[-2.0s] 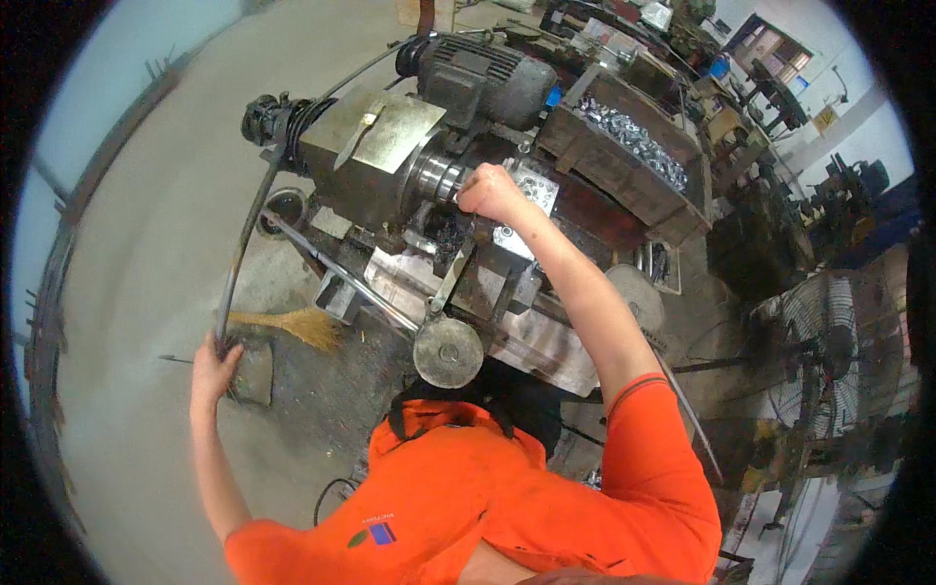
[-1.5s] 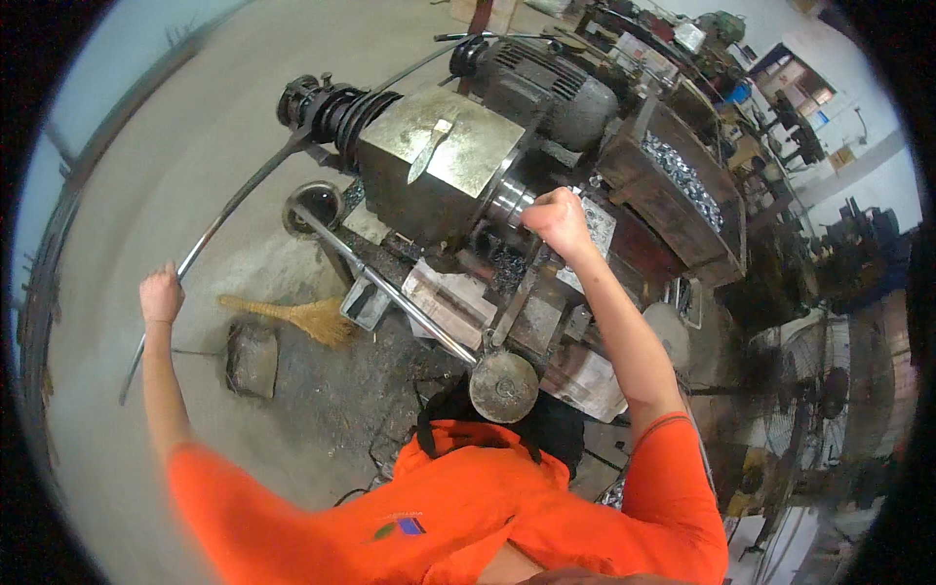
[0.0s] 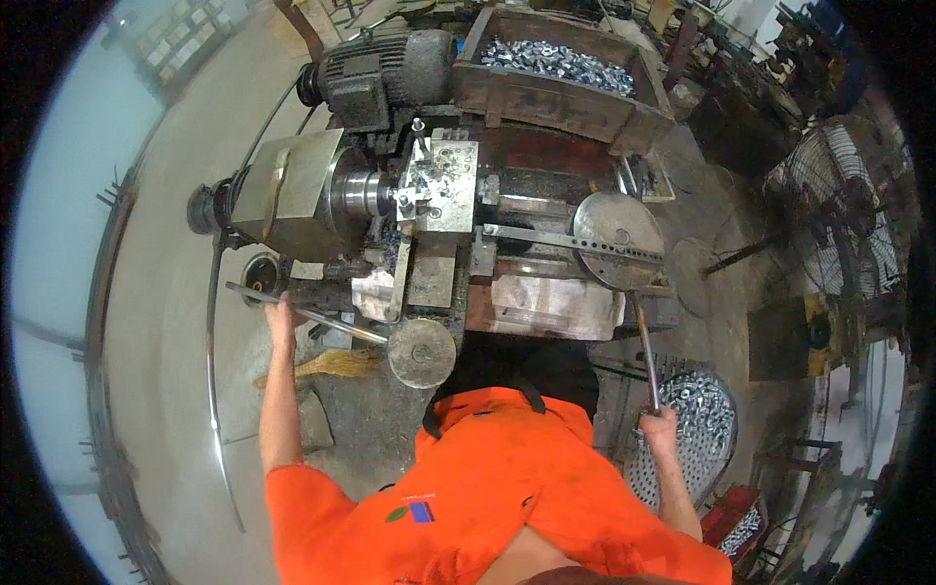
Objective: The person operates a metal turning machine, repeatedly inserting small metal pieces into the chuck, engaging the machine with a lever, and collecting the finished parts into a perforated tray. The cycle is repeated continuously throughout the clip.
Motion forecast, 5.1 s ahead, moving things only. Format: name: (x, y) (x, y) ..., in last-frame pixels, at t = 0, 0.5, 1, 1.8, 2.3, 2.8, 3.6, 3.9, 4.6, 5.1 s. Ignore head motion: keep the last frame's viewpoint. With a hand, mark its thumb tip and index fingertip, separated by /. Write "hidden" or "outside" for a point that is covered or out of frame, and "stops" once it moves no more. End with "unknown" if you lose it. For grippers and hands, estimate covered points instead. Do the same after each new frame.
long curved steel clamping lever: (211, 322) (211, 322) (211, 322) (211, 322) (213, 337) (221, 315) (231, 335) (246, 271) stops
steel feed lever with large disc: (646, 348) (647, 346) (709, 308) (715, 316) stops
small silver metal fitting: (389, 195) (389, 195) (389, 195) (389, 195) (393, 190) (383, 196) (641, 338) (706, 382) hidden hidden
small silver metal fitting: hidden hidden hidden hidden hidden hidden hidden hidden (644, 460) (613, 383)
left hand: (286, 291)/(290, 292) (288, 291)/(292, 298) (287, 308)/(291, 313) (338, 341)/(326, 336) (219, 374)/(206, 373) (235, 374)/(225, 381) (245, 370)/(221, 367) (283, 342)/(271, 321) (378, 335)/(379, 308) (458, 332)/(464, 329)
right hand: (648, 417)/(647, 411) (651, 414)/(657, 407) (686, 334)/(712, 309) (613, 273)/(608, 249) (393, 209)/(393, 200) (391, 216)/(396, 206) (553, 239)/(544, 206) (695, 390)/(702, 377) (643, 464)/(646, 466) (618, 410)/(611, 389)

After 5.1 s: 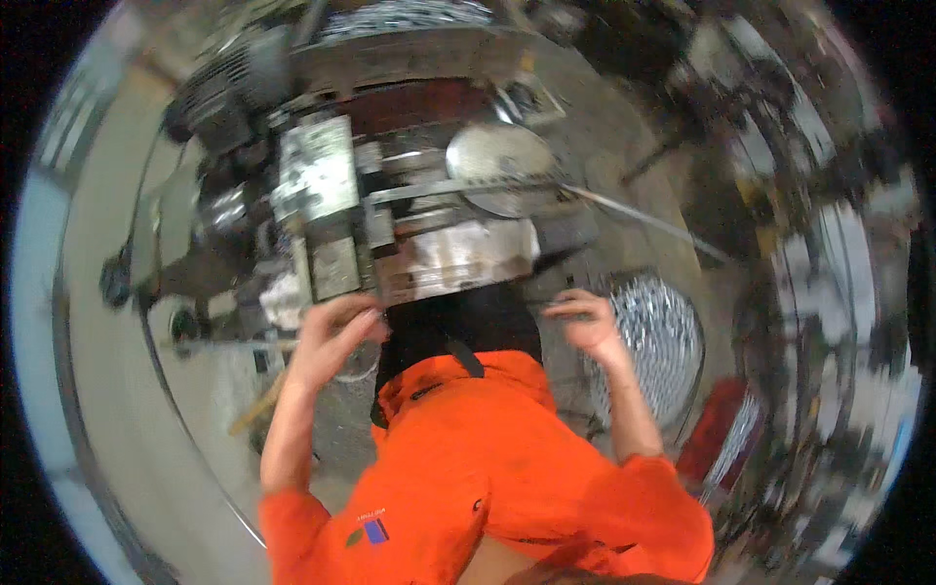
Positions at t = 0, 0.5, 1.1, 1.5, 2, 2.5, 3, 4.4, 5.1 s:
long curved steel clamping lever: (175, 409) (175, 409) (175, 405) (178, 392) (153, 405) stops
sliding steel tool block: (319, 168) (319, 168) (319, 168) (319, 168) (319, 168) (319, 168) (340, 168) (327, 172) (320, 163)
small silver metal fitting: (550, 309) (369, 295) (276, 191) (270, 192) (281, 182) (269, 199) stops
left hand: (367, 313)/(375, 307) (349, 296)/(360, 314) (196, 441)/(178, 435) (222, 451)/(213, 458) (163, 456)/(159, 454) (264, 374)/(255, 364) (200, 352)/(206, 356) (242, 355)/(238, 362) (276, 360)/(262, 361)
right hand: (564, 334)/(549, 316) (394, 339)/(365, 322) (285, 208)/(285, 201) (270, 208)/(271, 199) (270, 198)/(272, 191) (507, 198)/(501, 185) (657, 256)/(664, 239) (599, 249)/(620, 214) (521, 243)/(512, 220)

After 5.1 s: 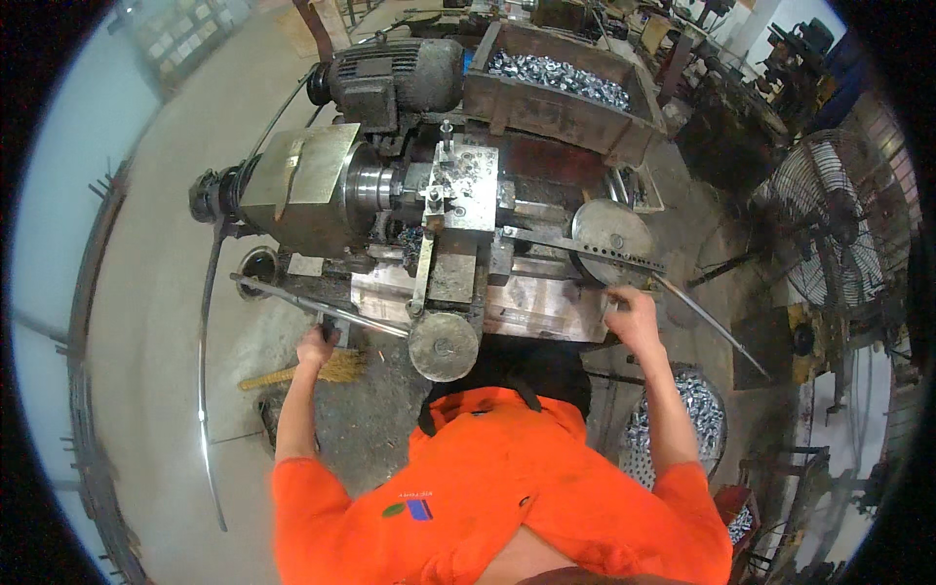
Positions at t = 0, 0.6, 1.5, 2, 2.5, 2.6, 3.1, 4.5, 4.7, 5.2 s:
long curved steel clamping lever: (203, 322) (212, 321) (217, 290) (208, 274) (219, 283) (220, 303) (229, 328) (200, 324) stops
steel feed lever with large disc: (702, 313) (702, 313) (702, 313) (702, 313) (702, 313) (702, 313) (702, 313) (702, 313) (709, 320) (671, 336)
small silver metal fitting: hidden hidden hidden (650, 439) (661, 427) (666, 413) (424, 190) (402, 193) stops
left hand: (335, 336)/(319, 331) (215, 372)/(211, 388) (229, 322)/(228, 330) (226, 315)/(225, 320) (229, 315)/(229, 325) (232, 321)/(230, 326) (249, 386)/(234, 383) (304, 334)/(295, 332) (313, 333)/(306, 322) (266, 288)/(270, 301)
right hand: (610, 313)/(609, 292) (399, 216)/(403, 203) (633, 284)/(630, 255) (644, 448)/(653, 436) (664, 438)/(666, 426) (675, 421)/(671, 407) (448, 214)/(433, 201) (559, 262)/(552, 247) (664, 303)/(664, 288) (689, 379)/(697, 373)

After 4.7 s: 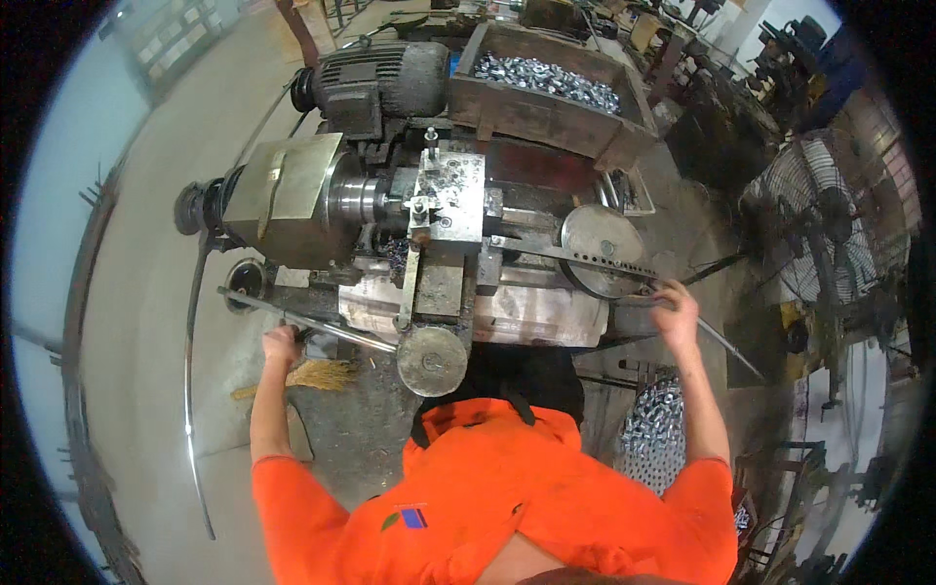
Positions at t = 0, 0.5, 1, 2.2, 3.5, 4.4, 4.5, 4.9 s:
long curved steel clamping lever: (189, 336) (189, 336) (189, 336) (189, 336) (181, 335) (214, 336) (217, 331) (231, 299)
steel feed lever with large disc: (702, 323) (664, 339) (619, 365) (693, 323) stops
small silver metal fitting: (389, 202) (389, 202) (389, 202) (389, 202) (384, 205) (614, 366) (633, 381) (691, 426)
left hand: (303, 346)/(295, 335) (253, 303)/(258, 316) (273, 298)/(275, 307) (331, 337)/(319, 344) (186, 373)/(177, 387) (238, 378)/(216, 375) (239, 369)/(217, 362) (357, 293)/(350, 289)
right hand: (655, 310)/(656, 294) (683, 383)/(691, 376) (623, 431)/(619, 424) (651, 366)/(654, 354) (390, 224)/(393, 214) (537, 258)/(525, 227) (580, 300)/(570, 274) (682, 432)/(686, 423)

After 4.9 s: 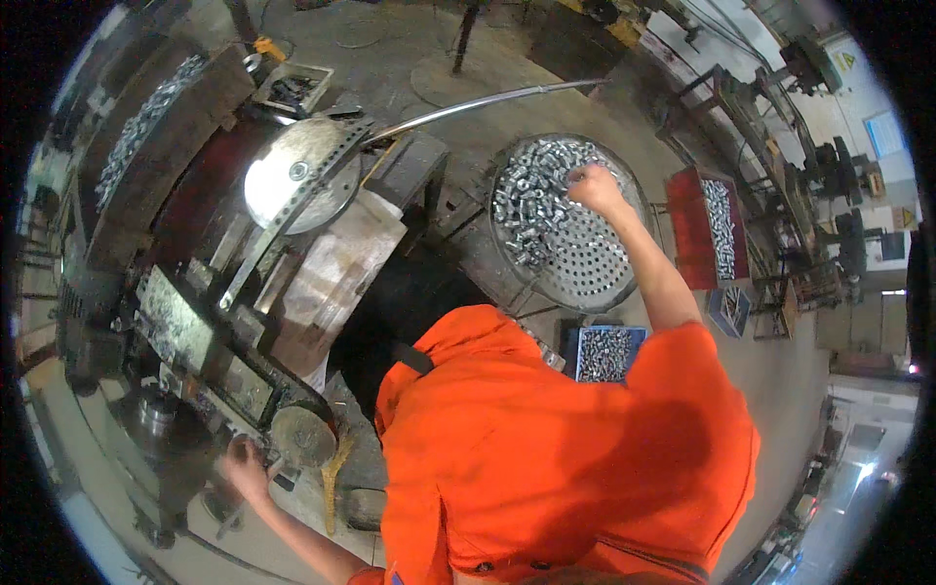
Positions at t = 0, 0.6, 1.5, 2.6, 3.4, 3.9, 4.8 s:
long curved steel clamping lever: (219, 551) (219, 551) (219, 551) outside stops
steel feed lever with large disc: (475, 102) (475, 102) (475, 102) hidden (456, 110) (469, 149) (461, 162)
small silver metal fitting: hidden (566, 218) (164, 382) (160, 370) (170, 386) stops
left hand: (241, 438)/(238, 437) (234, 442)/(232, 445) (280, 581)/(274, 583) outside (291, 480)/(283, 486) (240, 524)/(249, 520) (234, 503)/(249, 505)
right hand: (571, 194)/(566, 181) (571, 220)/(562, 210) (182, 379)/(171, 386) (146, 391)/(151, 387) (424, 116)/(412, 103) (535, 166)/(538, 154) (529, 170)/(527, 156)

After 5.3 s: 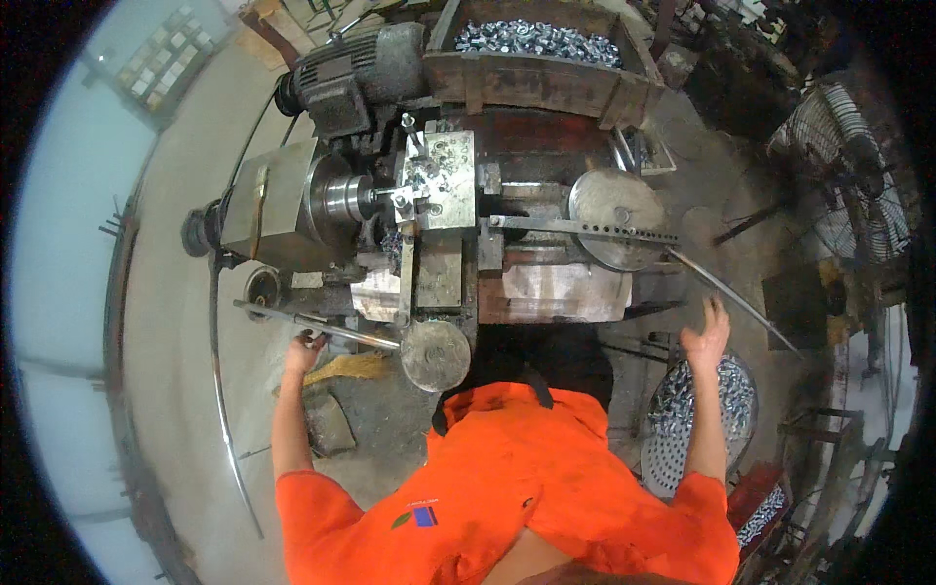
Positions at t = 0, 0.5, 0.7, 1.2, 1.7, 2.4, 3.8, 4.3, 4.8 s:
long curved steel clamping lever: (215, 351) (215, 351) (215, 351) (215, 351) (238, 353) (228, 328) (223, 305) (221, 301) (225, 332)
small silver metal fitting: hidden hidden hidden hidden hidden hidden (675, 432) (680, 442) (687, 386)
left hand: (321, 334)/(311, 333) (348, 343)/(333, 338) (348, 343)/(337, 343) (209, 379)/(205, 380) (267, 393)/(253, 403) (244, 353)/(244, 354) (247, 346)/(242, 340) stops
right hand: (691, 329)/(708, 299) (674, 322)/(676, 303) (655, 270)/(655, 247) (387, 214)/(385, 200) (389, 218)/(392, 203) (610, 217)/(603, 182) (666, 461)/(670, 452) (670, 464)/(671, 454) (688, 413)/(682, 397)

